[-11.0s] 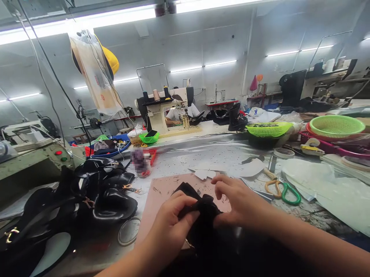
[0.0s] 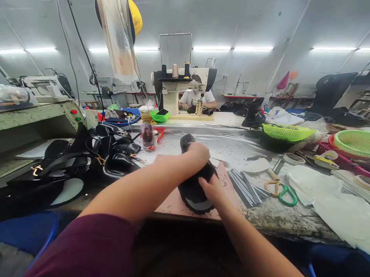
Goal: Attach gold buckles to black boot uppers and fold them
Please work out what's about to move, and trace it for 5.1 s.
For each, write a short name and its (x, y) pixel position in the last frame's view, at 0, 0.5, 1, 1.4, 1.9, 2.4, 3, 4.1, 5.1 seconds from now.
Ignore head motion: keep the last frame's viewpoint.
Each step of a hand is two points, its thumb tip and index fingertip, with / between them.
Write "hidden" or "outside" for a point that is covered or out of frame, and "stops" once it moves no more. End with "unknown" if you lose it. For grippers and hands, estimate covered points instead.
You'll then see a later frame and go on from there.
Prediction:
black boot upper with gold buckle: (195, 178) (198, 173) (202, 171) (193, 169) (194, 169) (193, 170) (193, 170) (195, 167) (195, 167)
left hand: (203, 158)/(206, 158) (192, 161)/(198, 146) (183, 182)/(190, 171) (177, 187)/(184, 182) (182, 190)/(180, 192) (187, 190)/(184, 190) (187, 191)/(182, 192) (205, 240)/(205, 200) (188, 202)/(195, 192)
right hand: (200, 175)/(198, 169) (196, 192)/(197, 178) (199, 189)/(199, 173) (205, 179)/(198, 168) (196, 192)/(192, 187) (204, 189)/(207, 190) (204, 192)/(209, 193) (208, 186)/(208, 183) unknown

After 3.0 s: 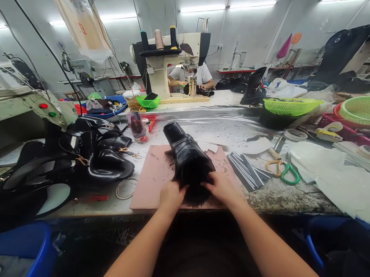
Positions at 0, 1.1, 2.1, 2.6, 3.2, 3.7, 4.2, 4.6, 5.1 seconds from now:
black boot upper with gold buckle: (190, 162) (191, 158) (191, 158) (190, 160) (187, 163) (191, 160) (190, 163) (184, 161) (186, 169)
left hand: (184, 184)/(180, 185) (207, 232)/(204, 191) (187, 196)/(194, 184) (194, 197)/(188, 172) (164, 193)/(160, 182) (177, 188)/(185, 173) (178, 192)/(186, 177) (176, 200)/(179, 187) (178, 199)/(182, 186)
right hand: (203, 183)/(208, 184) (207, 177)/(207, 174) unknown

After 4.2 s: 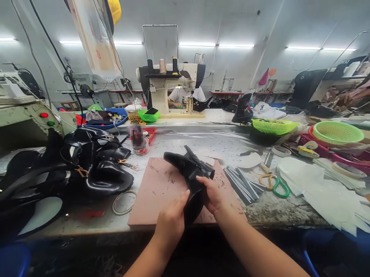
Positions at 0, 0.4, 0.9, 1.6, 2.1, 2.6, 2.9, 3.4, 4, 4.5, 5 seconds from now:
black boot upper with gold buckle: (194, 175) (188, 173) (188, 181) (189, 181) (188, 182) (188, 179) stops
left hand: (182, 204)/(191, 189) (180, 213)/(184, 199) (181, 213)/(184, 200) (197, 227)/(196, 214) (195, 229)/(196, 215) (203, 239)/(200, 208) (201, 225)/(198, 204) (179, 196)/(187, 190) (175, 199)/(184, 193) (195, 208)/(199, 189) (193, 207)/(202, 198)
right hand: (200, 173)/(195, 169) (186, 200)/(177, 181) (197, 212)/(191, 192) (200, 207)/(194, 197) (199, 204)/(194, 204) (206, 204)/(194, 189) (202, 201)/(193, 188) (210, 200)/(200, 193) (209, 207)/(198, 202) (210, 204)/(203, 204) (210, 208)/(204, 208)

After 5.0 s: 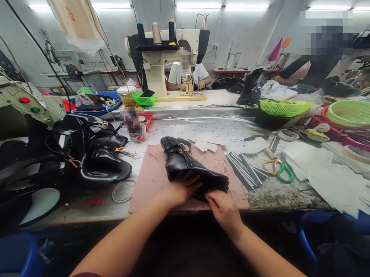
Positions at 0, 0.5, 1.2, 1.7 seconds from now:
left hand: (192, 194)/(202, 185) (193, 193)/(201, 184) (189, 217)/(196, 193) (194, 200)/(187, 177)
right hand: (210, 196)/(204, 196) (211, 194)/(205, 193) (212, 211)/(203, 200) (192, 182)/(182, 175)

